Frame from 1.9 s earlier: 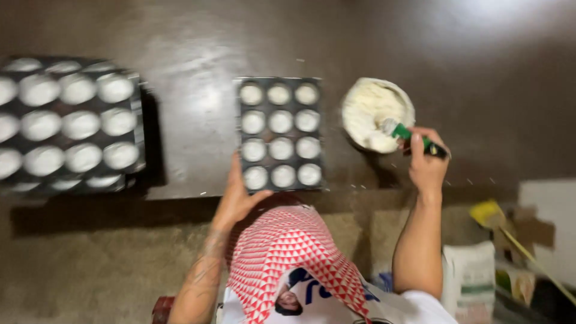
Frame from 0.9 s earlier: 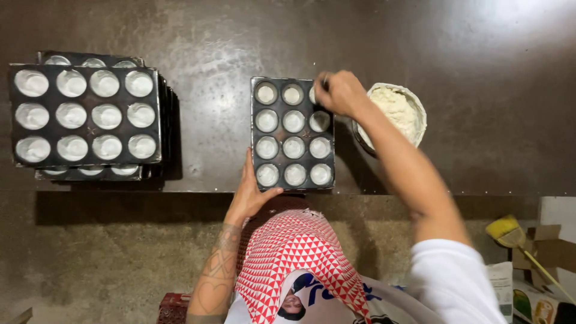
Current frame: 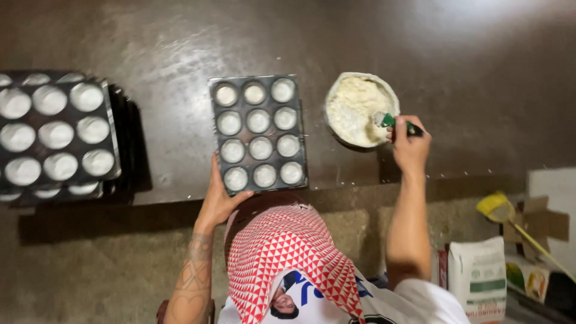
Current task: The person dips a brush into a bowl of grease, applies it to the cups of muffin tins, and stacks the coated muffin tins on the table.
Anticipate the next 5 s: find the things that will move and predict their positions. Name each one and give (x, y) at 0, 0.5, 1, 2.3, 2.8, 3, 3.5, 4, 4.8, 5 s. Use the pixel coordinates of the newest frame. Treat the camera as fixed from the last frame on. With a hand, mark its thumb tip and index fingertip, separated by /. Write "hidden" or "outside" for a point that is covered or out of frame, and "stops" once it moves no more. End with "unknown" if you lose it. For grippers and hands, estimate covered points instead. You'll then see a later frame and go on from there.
green-handled brush: (394, 123) (252, 98) (377, 117) (254, 87) (299, 150) (301, 144) (329, 137) (314, 151) (334, 173) (305, 178)
black muffin tin: (259, 133) (259, 133) (259, 133) (259, 133) (260, 129) (248, 126) (56, 129) (28, 144) stops
left hand: (252, 194)/(211, 153) (252, 195)/(209, 156) (257, 195)/(218, 155) (249, 195)/(207, 154) (238, 184)/(219, 168) (215, 176)/(213, 165) (12, 205)/(20, 198) (54, 226)/(39, 228) (258, 195)/(209, 154) (259, 195)/(211, 154)
right hand: (399, 119)/(394, 119) (264, 107)/(253, 100) (386, 114)/(377, 110) (282, 89)/(267, 87) (322, 157)/(309, 147) (332, 154)/(312, 141) (355, 149)/(340, 138) (336, 154)/(326, 147) (360, 198)/(341, 178) (324, 197)/(313, 191)

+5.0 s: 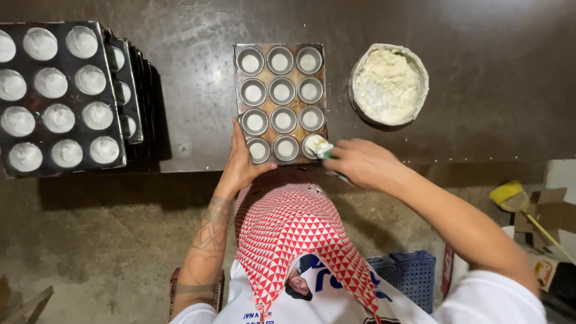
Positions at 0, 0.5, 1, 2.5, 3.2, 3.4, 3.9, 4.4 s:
green-handled brush: (326, 153) (413, 138) (392, 123) (349, 124) (285, 135) (379, 124) (408, 114) (309, 96)
left hand: (276, 167)/(231, 118) (279, 161)/(239, 119) (270, 162)/(229, 124) (264, 162)/(229, 124) (264, 158)/(229, 120) (268, 159)/(230, 122) (273, 158)/(232, 118) (268, 158)/(226, 121)
right hand: (344, 174)/(333, 168) (434, 144)/(422, 137) (395, 133)/(394, 123) (355, 139)/(352, 128) (306, 132)/(290, 132) (386, 124)/(382, 119) (414, 115)/(411, 113) (303, 97)/(305, 100)

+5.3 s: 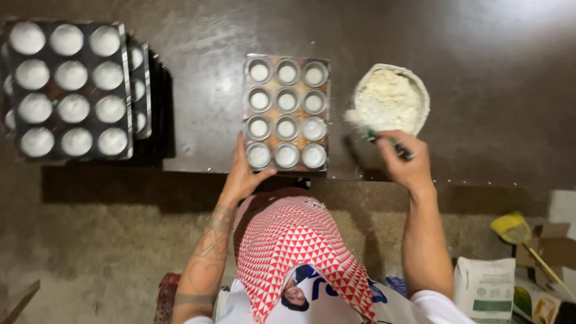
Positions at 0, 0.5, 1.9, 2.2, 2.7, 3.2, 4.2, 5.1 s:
green-handled brush: (376, 136) (294, 117) (258, 109) (332, 121) (407, 120) (318, 111) (391, 126) (419, 130)
left hand: (276, 172)/(238, 131) (274, 171)/(237, 130) (270, 171)/(234, 129) (272, 171)/(240, 128) (261, 171)/(226, 129) (269, 170)/(233, 129) (278, 171)/(237, 127) (279, 172)/(241, 128)
right hand: (382, 141)/(380, 135) (292, 104)/(295, 117) (254, 106)/(270, 118) (354, 130)/(342, 121) (408, 115)/(408, 115) (331, 124)/(318, 114) (394, 131)/(392, 125) (424, 126)/(417, 124)

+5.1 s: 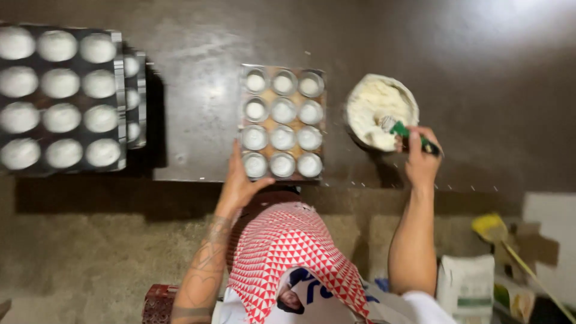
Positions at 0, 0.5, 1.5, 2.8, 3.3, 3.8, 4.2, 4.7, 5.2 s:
green-handled brush: (407, 134) (350, 125) (404, 126) (406, 125) (349, 111) (306, 74) (403, 124) (324, 110) (272, 66)
right hand: (411, 131)/(404, 128) (355, 136)/(353, 126) (412, 123)/(408, 124) (408, 129)/(405, 124) (353, 128)/(349, 114) (315, 57)/(302, 65) (406, 122)/(404, 121) (335, 132)/(327, 113) (278, 49)/(269, 60)

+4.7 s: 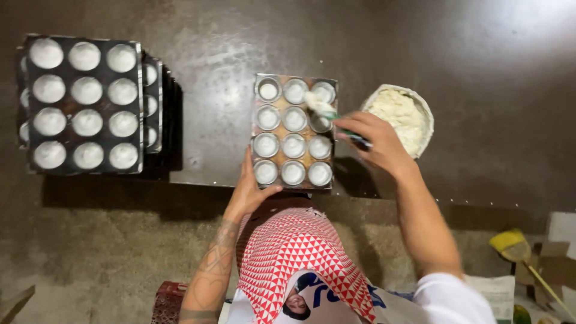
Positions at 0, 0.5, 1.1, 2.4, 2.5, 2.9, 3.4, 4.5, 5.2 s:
green-handled brush: (335, 119) (287, 75) (329, 160) (369, 154) (368, 155) (360, 153) (425, 176) (328, 172) (417, 163)
golden-brown muffin tin: (293, 132) (293, 132) (293, 126) (71, 85) (74, 89) (84, 101) stops
left hand: (281, 189)/(246, 145) (277, 188)/(242, 144) (272, 180)/(247, 159) (149, 120)/(122, 120) (156, 128)/(126, 132) (115, 155)/(83, 156) (257, 180)/(232, 159) (289, 191)/(250, 149) (265, 194)/(251, 184)
right hand: (345, 141)/(337, 122) (294, 58)/(285, 69) (348, 164)/(333, 157) (396, 163)/(378, 150) (396, 165)/(378, 150) (389, 164)/(370, 150) (433, 174)/(427, 177) (324, 175)/(323, 173) (425, 161)/(417, 158)

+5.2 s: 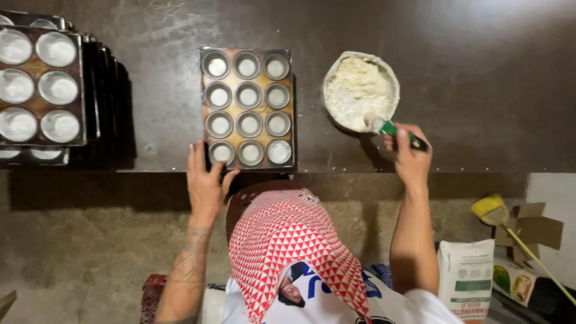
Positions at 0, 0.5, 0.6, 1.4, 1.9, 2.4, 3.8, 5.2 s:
green-handled brush: (394, 131) (381, 130) (344, 143) (373, 144) (389, 109) (244, 162) (323, 135) (290, 136)
left hand: (238, 170)/(222, 160) (198, 187)/(161, 168) (226, 183)/(188, 158) (263, 169)/(225, 127) (258, 166)/(225, 124) (251, 167)/(219, 126) (258, 166)/(217, 125) (259, 168)/(219, 126)
right hand: (402, 129)/(395, 127) (381, 134)/(379, 125) (355, 163)/(346, 146) (388, 149)/(380, 141) (391, 107)/(389, 109) (250, 173)/(243, 162) (349, 160)/(325, 143) (313, 156)/(293, 144)

